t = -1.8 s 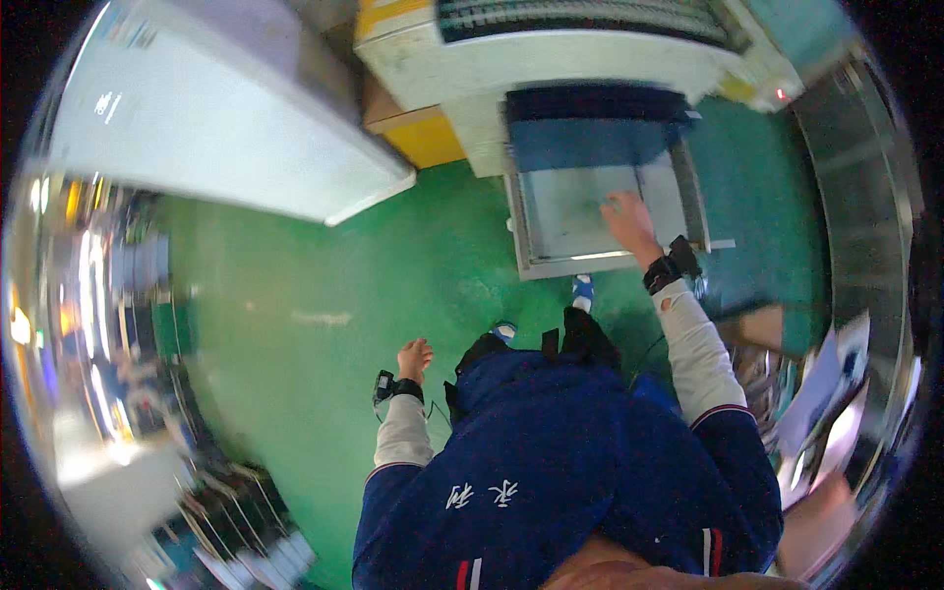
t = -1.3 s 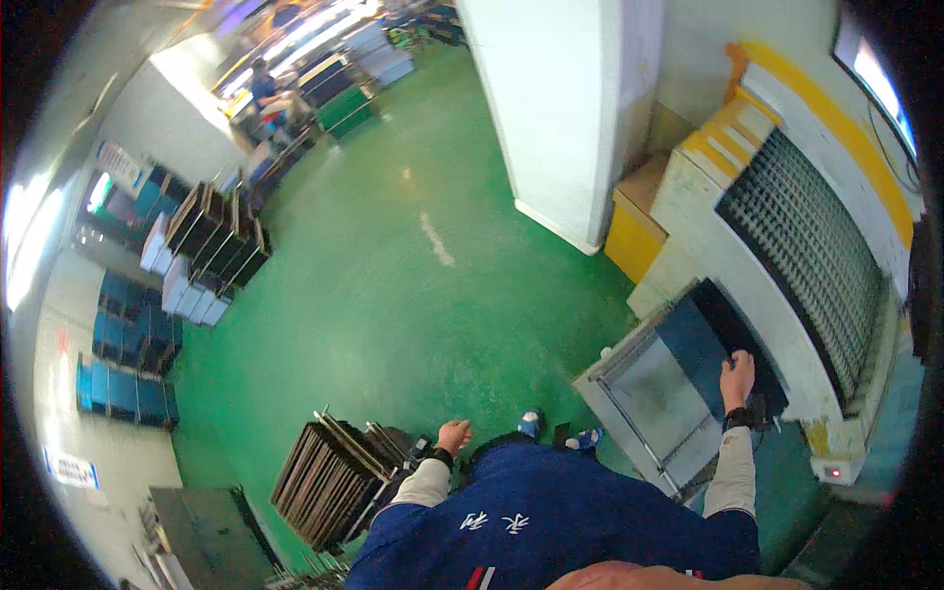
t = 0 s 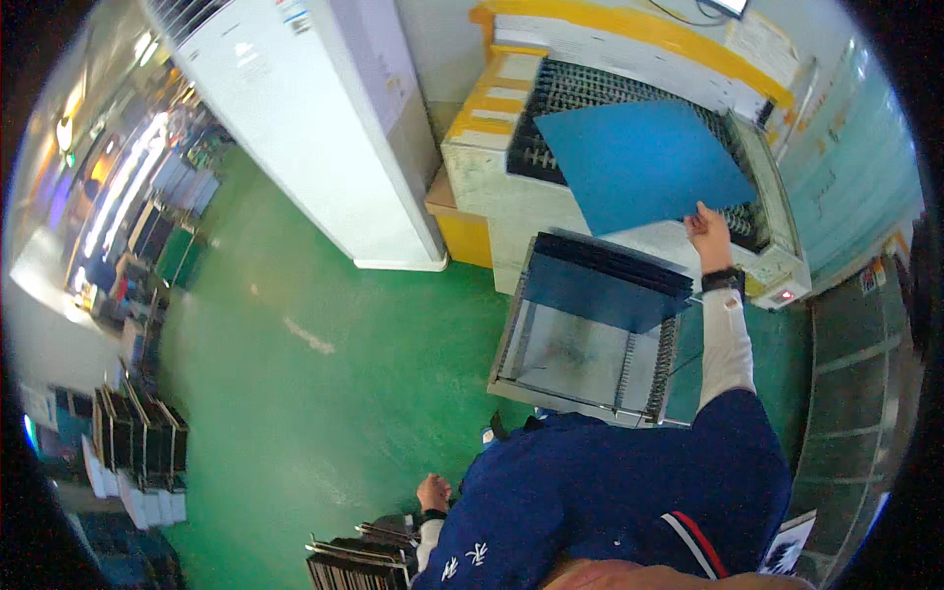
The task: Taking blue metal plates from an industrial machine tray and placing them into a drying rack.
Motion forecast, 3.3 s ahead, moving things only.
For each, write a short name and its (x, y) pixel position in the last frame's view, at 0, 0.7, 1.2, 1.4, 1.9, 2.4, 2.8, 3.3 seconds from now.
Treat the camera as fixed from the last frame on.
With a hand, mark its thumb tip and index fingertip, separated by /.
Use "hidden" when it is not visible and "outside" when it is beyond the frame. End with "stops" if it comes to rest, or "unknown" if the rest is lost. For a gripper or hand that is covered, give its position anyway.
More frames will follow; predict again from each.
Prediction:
blue metal plate: (642, 162) (654, 118) stops
left hand: (441, 476)/(439, 477) (451, 483)/(458, 487) (458, 487)/(461, 489) (460, 491)/(466, 492) (454, 467)/(458, 469) (448, 476)/(446, 474) (440, 492)/(446, 492) (436, 496)/(444, 497)
right hand: (695, 206)/(695, 206) (662, 155)/(664, 154) (654, 147)/(664, 140) (651, 147)/(660, 139) (609, 271)/(608, 264) (607, 291)/(607, 279) (601, 287)/(601, 282) (617, 262)/(622, 263)

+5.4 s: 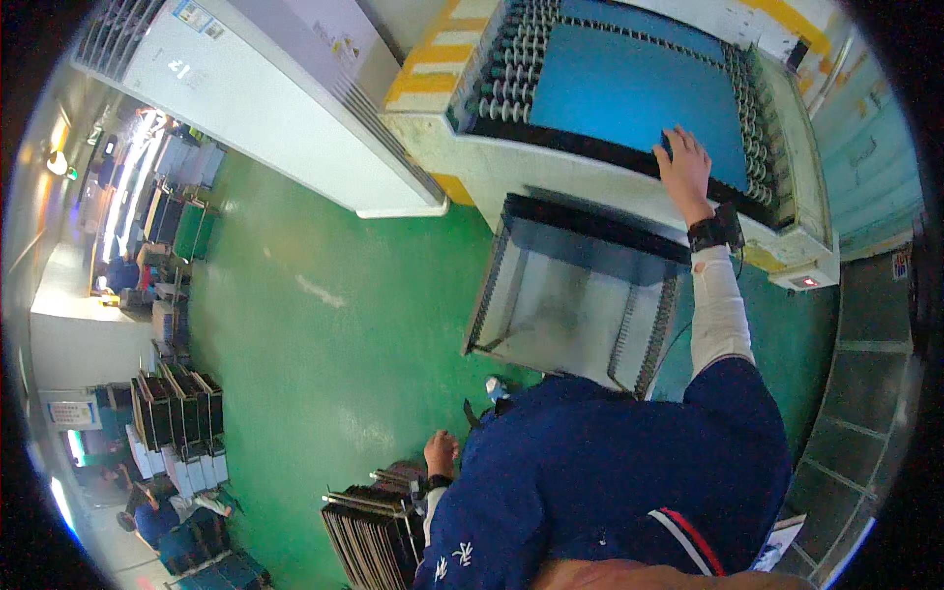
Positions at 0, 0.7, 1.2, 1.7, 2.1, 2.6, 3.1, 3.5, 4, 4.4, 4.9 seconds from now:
blue metal plate: (637, 97) (595, 82) stops
left hand: (444, 432)/(448, 432) (444, 436)/(449, 436) (452, 423)/(457, 425) (449, 404)/(455, 409) (471, 431)/(476, 433) (480, 447)/(480, 443) (470, 432)/(465, 430) (462, 428)/(457, 428) stops
right hand: (661, 152)/(671, 133) (582, 246)/(582, 224) (593, 241)/(598, 226) (599, 235)/(606, 223) (608, 231)/(614, 219) (612, 227)/(619, 213) (607, 228)/(615, 217) stops

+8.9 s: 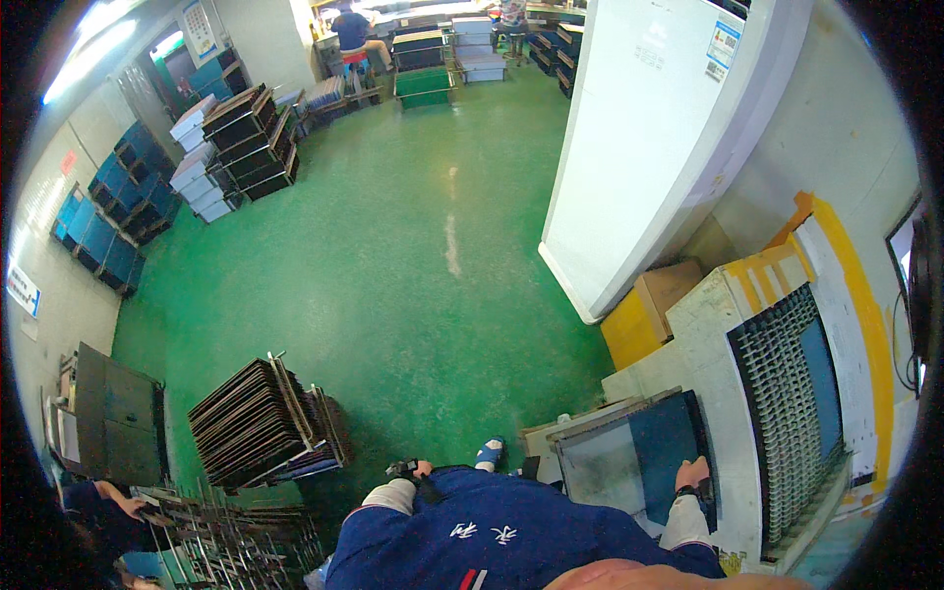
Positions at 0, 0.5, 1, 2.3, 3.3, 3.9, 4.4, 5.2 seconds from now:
blue metal plate: (664, 445) (664, 445) (664, 445) (766, 415) (813, 415) (834, 394) stops
blue metal plate: hidden hidden hidden (701, 460) (701, 460) (701, 460) (701, 460) (678, 448)
left hand: (426, 460)/(423, 460) (427, 460)/(424, 459) (437, 476)/(435, 476) (437, 458)/(436, 453) (438, 450)/(438, 448) (429, 458)/(428, 456) (428, 461)/(428, 458) (435, 473)/(431, 471)
right hand: (688, 461)/(698, 459) (687, 467)/(697, 463) (682, 460)/(690, 456) (760, 491)/(773, 479) (781, 450)/(785, 448) (777, 439)/(785, 436) (693, 468)/(706, 459) (694, 457)/(703, 452)

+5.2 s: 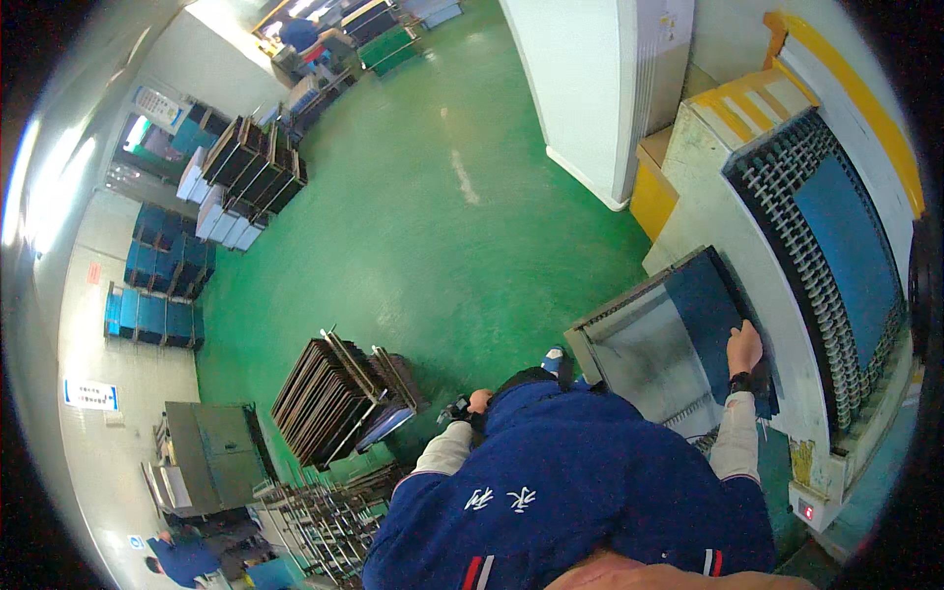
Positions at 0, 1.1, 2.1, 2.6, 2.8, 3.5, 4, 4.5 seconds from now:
blue metal plate: (714, 322) (773, 294) (802, 331) (816, 319) (818, 315) (818, 305) stops
left hand: (492, 396)/(490, 395) (499, 376)/(495, 377) unknown
right hand: (735, 331)/(746, 324) (811, 386)/(825, 380) (774, 387)/(766, 392) (787, 363)/(782, 364) (790, 359)/(785, 362) (796, 355)/(789, 357) (801, 356)/(793, 357) (803, 351)/(795, 349)

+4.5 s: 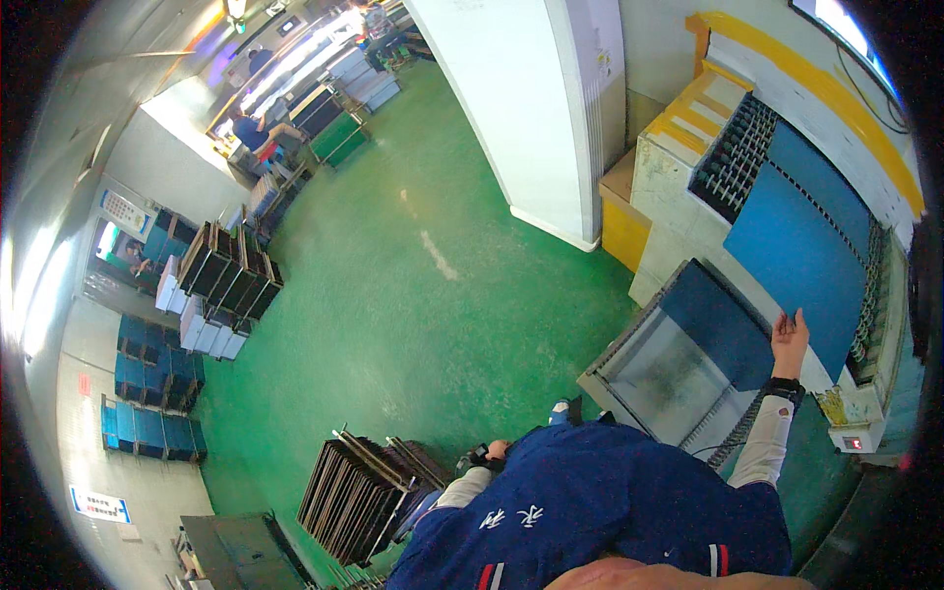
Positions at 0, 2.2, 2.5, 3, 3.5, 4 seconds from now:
left hand: (506, 446)/(505, 450) (516, 451)/(513, 451) (514, 451)/(510, 452) (510, 454)/(508, 457) (515, 461)/(511, 463) (521, 467)/(515, 468)
right hand: (800, 310)/(793, 312) (734, 325)/(741, 321) (735, 320)/(743, 312) stops

